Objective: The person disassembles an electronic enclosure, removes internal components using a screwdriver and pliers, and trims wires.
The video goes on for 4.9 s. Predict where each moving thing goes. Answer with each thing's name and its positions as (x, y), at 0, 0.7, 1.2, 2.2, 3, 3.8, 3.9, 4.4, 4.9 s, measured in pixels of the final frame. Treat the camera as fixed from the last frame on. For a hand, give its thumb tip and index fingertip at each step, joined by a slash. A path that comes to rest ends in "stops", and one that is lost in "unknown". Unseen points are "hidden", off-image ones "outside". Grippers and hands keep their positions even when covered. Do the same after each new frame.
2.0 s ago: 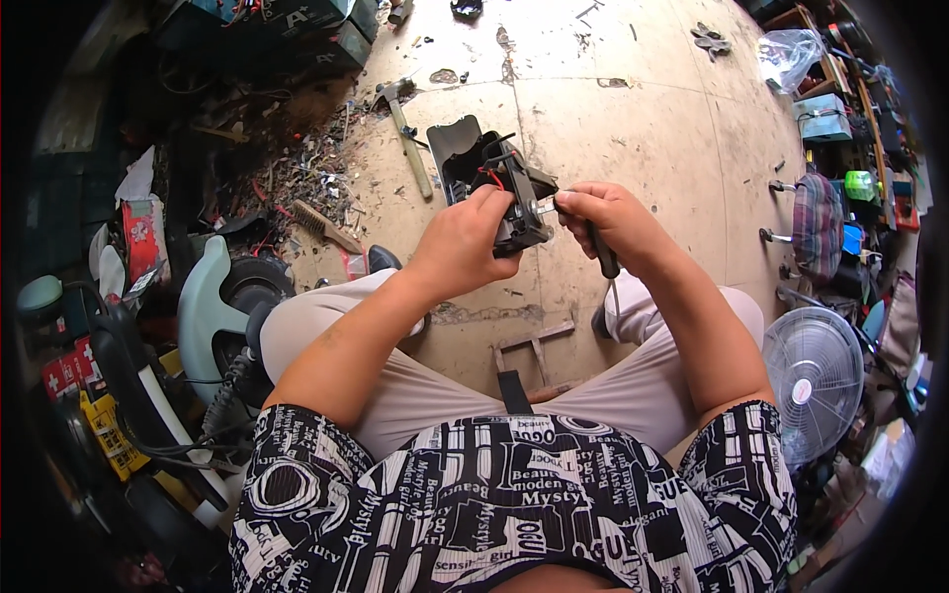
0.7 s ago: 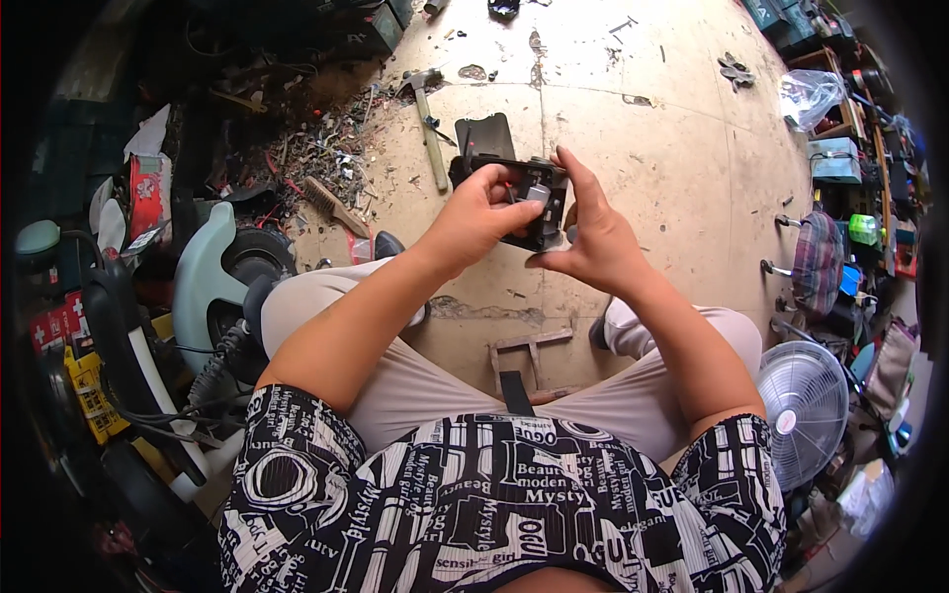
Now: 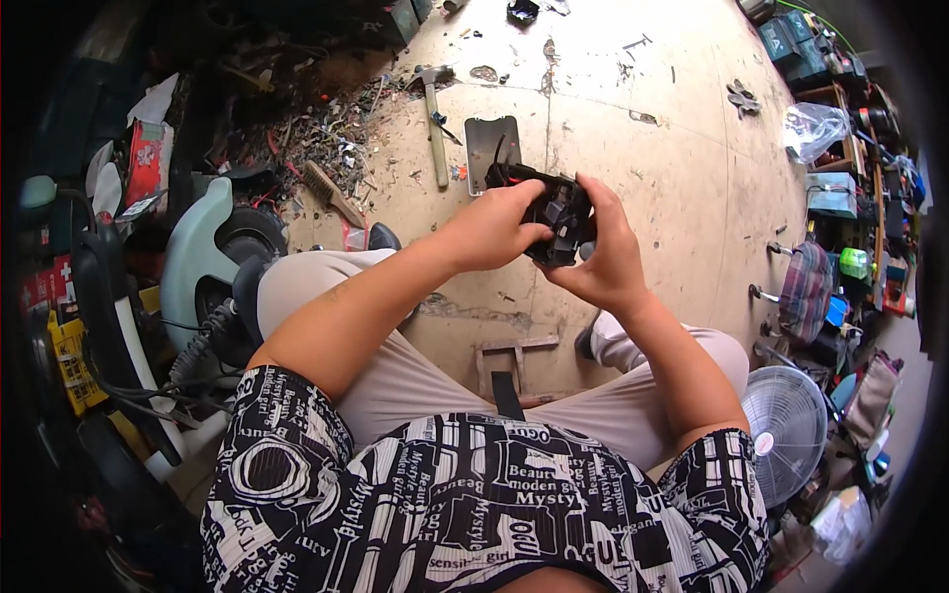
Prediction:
black plastic enclosure with wires: (546, 212) (554, 213) (554, 202) (575, 177) (520, 161) (506, 185) (509, 186) (508, 194) (515, 198)
gray-green handled screwdriver: (587, 251) (600, 251) (610, 240) (637, 242) (647, 203) (584, 222) (585, 215) (564, 224) (570, 238)
left hand: (546, 234)/(546, 204) (545, 242)/(541, 218) (547, 207)/(545, 189) (496, 146)/(533, 160) (481, 161)/(483, 145) (484, 123)/(483, 148) (490, 128)/(483, 155) (504, 138)/(483, 159) (504, 133)/(503, 154)
right hand: (551, 254)/(585, 176) (563, 257)/(594, 179) (562, 252)/(603, 173) (581, 240)/(646, 164) (622, 188)/(617, 165) (557, 203)/(554, 191) (556, 198)/(558, 186) (528, 225)/(535, 215) (537, 241)/(542, 230)

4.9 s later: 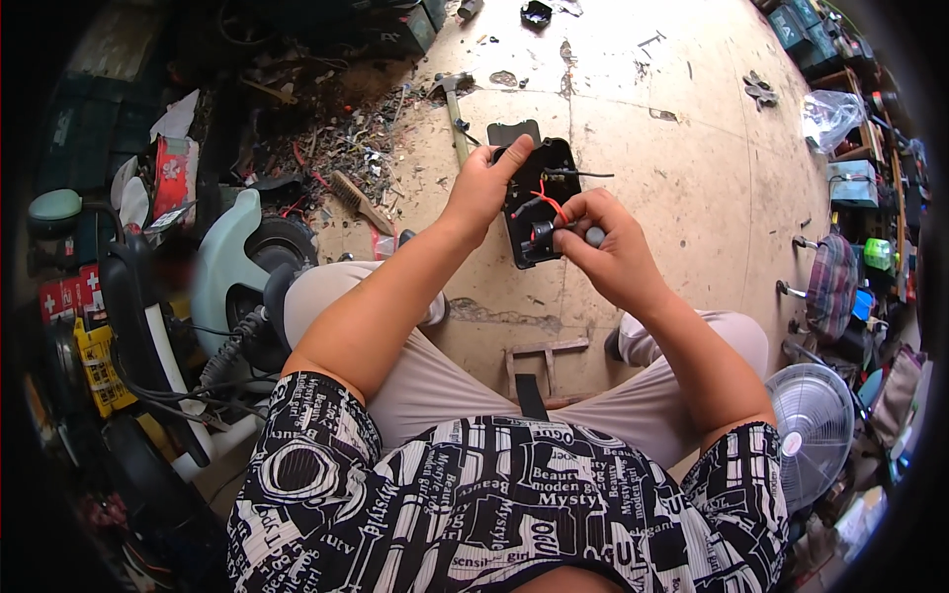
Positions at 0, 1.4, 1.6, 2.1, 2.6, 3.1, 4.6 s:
black plastic enclosure with wires: (540, 200) (568, 263) (572, 261) (572, 252) (562, 262) (556, 266) (648, 177)
gray-green handled screwdriver: (595, 237) hidden (633, 315) (617, 307) (612, 319) (608, 331) (633, 304)
cutting pliers with worn red handles: hidden hidden (312, 163) (312, 163) (338, 168) (323, 151) hidden
left hand: (525, 136)/(526, 157) (385, 107)/(394, 104) (370, 148)/(364, 154) (334, 161)/(313, 146) (348, 171)/(339, 172) (336, 148)/(324, 154) (609, 213)/(615, 226)
right hand: (562, 242)/(566, 230) (579, 270)/(593, 282) (582, 280)/(593, 282) (582, 276)/(591, 276) (573, 280)/(581, 283) (562, 286)/(579, 279) (623, 206)/(606, 186)

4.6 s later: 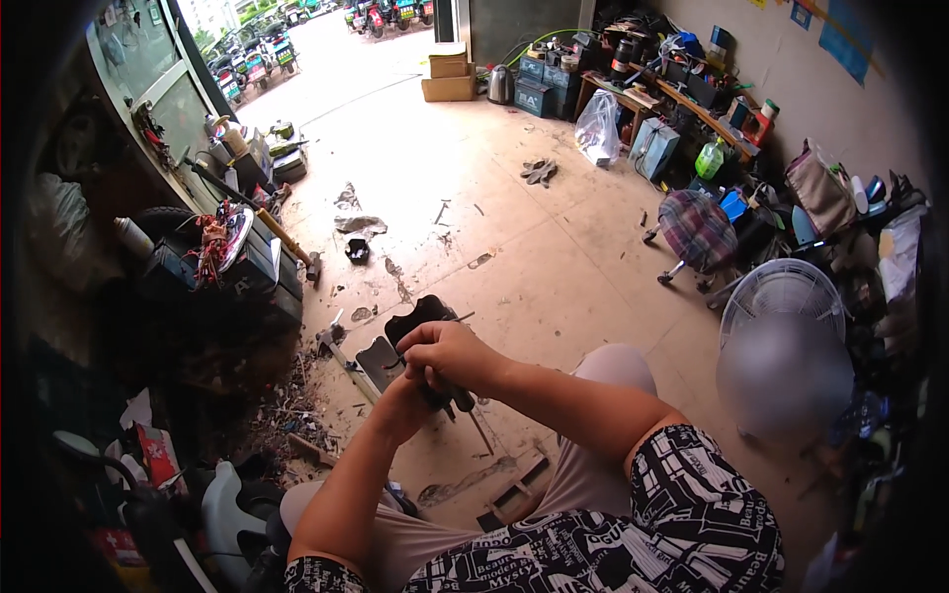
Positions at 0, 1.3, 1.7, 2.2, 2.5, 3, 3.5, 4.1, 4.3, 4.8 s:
black plastic enclosure with wires: (421, 326) (362, 320) (320, 318) (337, 321) (320, 324) (370, 359) (391, 386) (418, 413) (419, 419) (423, 426)
gray-green handled screwdriver: (464, 400) (409, 394) (397, 402) (380, 404) (363, 406) (376, 442) (379, 459) (386, 468) (389, 471) (399, 472)
cutting pliers with worn red handles: hidden (424, 333) (397, 338) (400, 340) (440, 303) (433, 348) (440, 358) (458, 394) (459, 403) (460, 413)
left hand: (422, 362)/(433, 367) (382, 328)/(398, 326) (339, 328)/(360, 327) (348, 335)/(374, 332) (340, 342)/(354, 347) (362, 376)/(363, 368) (374, 392)/(376, 395) (399, 411)/(398, 423) (404, 415)/(400, 429) (413, 420)/(407, 429)
right hand: (405, 354)/(398, 350) (405, 430)/(393, 422) (432, 368)/(424, 345) (421, 357)/(419, 352) (457, 303)/(449, 318) (455, 379)/(441, 365) (468, 370)/(459, 361) (485, 399)/(480, 394) (485, 407)/(483, 401) (481, 420)/(480, 411)

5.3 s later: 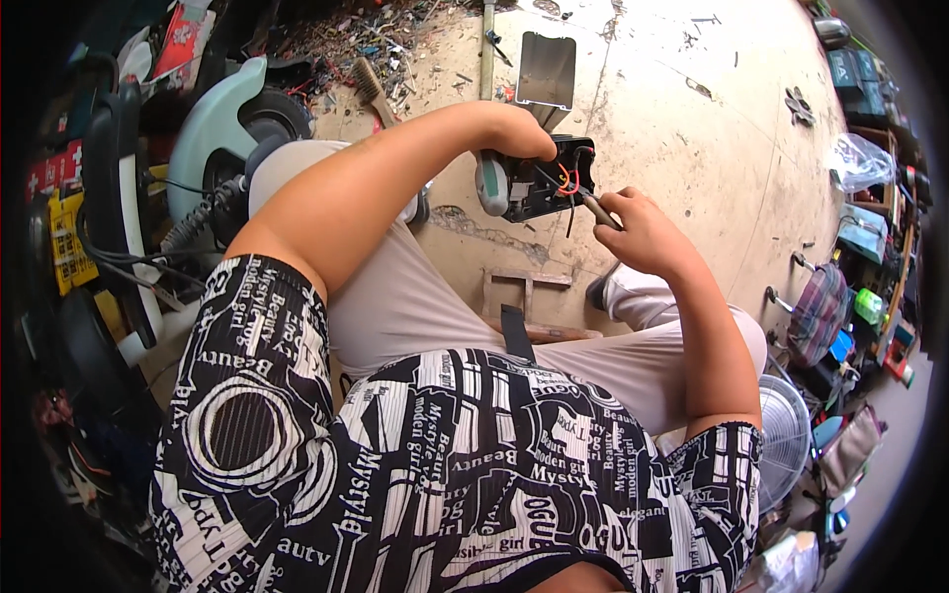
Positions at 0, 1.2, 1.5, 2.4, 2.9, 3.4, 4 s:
black plastic enclosure with wires: (550, 178) (551, 168) (578, 130) (596, 176) (581, 148) (593, 131) (608, 145)
gray-green handled screwdriver: (491, 178) (477, 211) (477, 208) (484, 227) (488, 213) (494, 214) (493, 226)
cutting pliers with worn red handles: (598, 209) (582, 214) (609, 194) (654, 210) (653, 211) (584, 209) (593, 211)
left hand: (548, 157)/(516, 161) (535, 163)/(514, 158) (543, 137)/(533, 104) (555, 165)/(547, 178) (553, 150)/(545, 170) (568, 141)/(547, 129) (567, 158)/(557, 135)
right hand: (606, 227)/(609, 220) (582, 238)/(593, 242) (604, 222)/(604, 224) (644, 241)/(649, 237) (648, 244)/(628, 225) (591, 241)/(545, 232) (599, 208)/(556, 213)

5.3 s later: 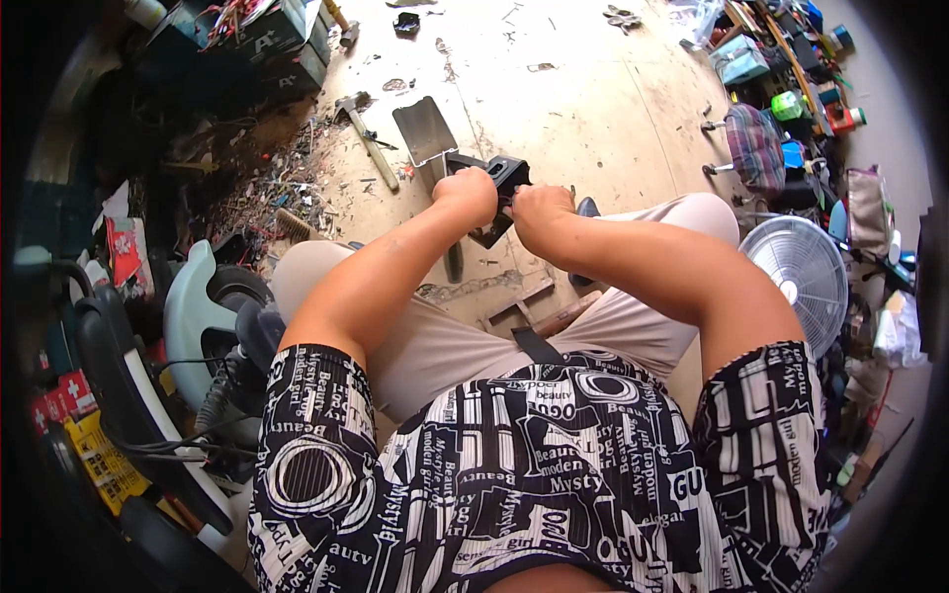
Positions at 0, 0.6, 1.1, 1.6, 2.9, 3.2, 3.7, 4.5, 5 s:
black plastic enclosure with wires: (500, 191) (505, 183) (510, 183) (511, 185) (513, 190) (516, 193) (506, 207) (490, 209) (491, 168)
gray-green handled screwdriver: (454, 258) (453, 254) (450, 255) (450, 255) (449, 255) (450, 266) (438, 275) (447, 265) (467, 247)
cutting pliers with worn red handles: (512, 211) (526, 219) (528, 224) (529, 224) (539, 201) (541, 196) (526, 188) (552, 195) (573, 200)
left hand: (478, 208)/(469, 189) (480, 192)/(477, 193) (483, 195)/(471, 185) (482, 196)/(471, 185) (484, 200)/(479, 185) (487, 205)/(481, 187) (483, 219)/(469, 201) (469, 225)/(461, 221) (464, 184)/(468, 190)
right hand: (537, 214)/(539, 206) (523, 230)/(519, 247) (523, 220)/(518, 240) (525, 216)/(520, 237) (532, 219)/(533, 233) (536, 218)/(547, 231) (555, 210)/(553, 209) (513, 219)/(519, 218) (568, 211)/(566, 229)

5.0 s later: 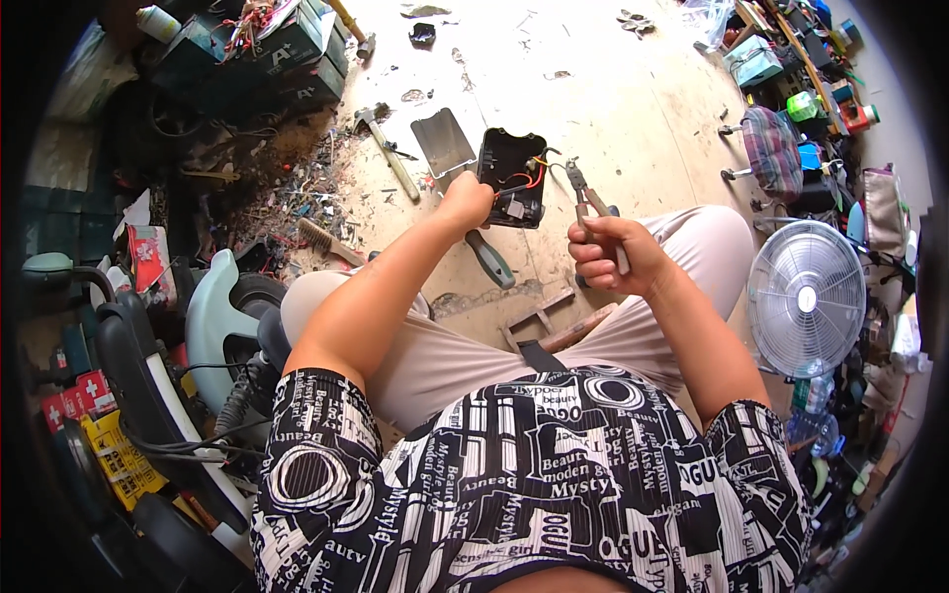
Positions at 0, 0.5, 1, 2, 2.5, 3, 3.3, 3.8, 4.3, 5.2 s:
black plastic enclosure with wires: (512, 178) (515, 181) (505, 170) (509, 152) (513, 172) (514, 181) (519, 189) (509, 177) (499, 171) (529, 168)
gray-green handled screwdriver: (488, 256) (485, 266) (500, 262) (493, 252) (485, 266) (488, 275) (491, 277) (503, 269) (503, 265) (495, 246)
cutting pliers with worn red handles: (592, 211) (578, 234) (620, 148) (644, 133) (556, 208) (541, 203) (542, 200) (524, 204) (512, 192) (536, 218)
left hand: (485, 194)/(489, 200) (492, 184)/(486, 191) (493, 164)/(494, 190) (491, 149)/(500, 171) (513, 161)/(494, 182) (517, 161)/(495, 188) (526, 168)/(492, 193) (517, 161)/(475, 189) (512, 158)/(468, 188) (537, 190)/(495, 160)
right hand: (587, 221)/(585, 239) (588, 259)/(548, 254) (643, 152)/(625, 138) (635, 150)/(628, 165) (569, 237)/(570, 219) (561, 227)/(561, 208) (579, 223)/(569, 208) (559, 226)/(559, 202) (538, 209)/(540, 192) (533, 243)/(546, 248)

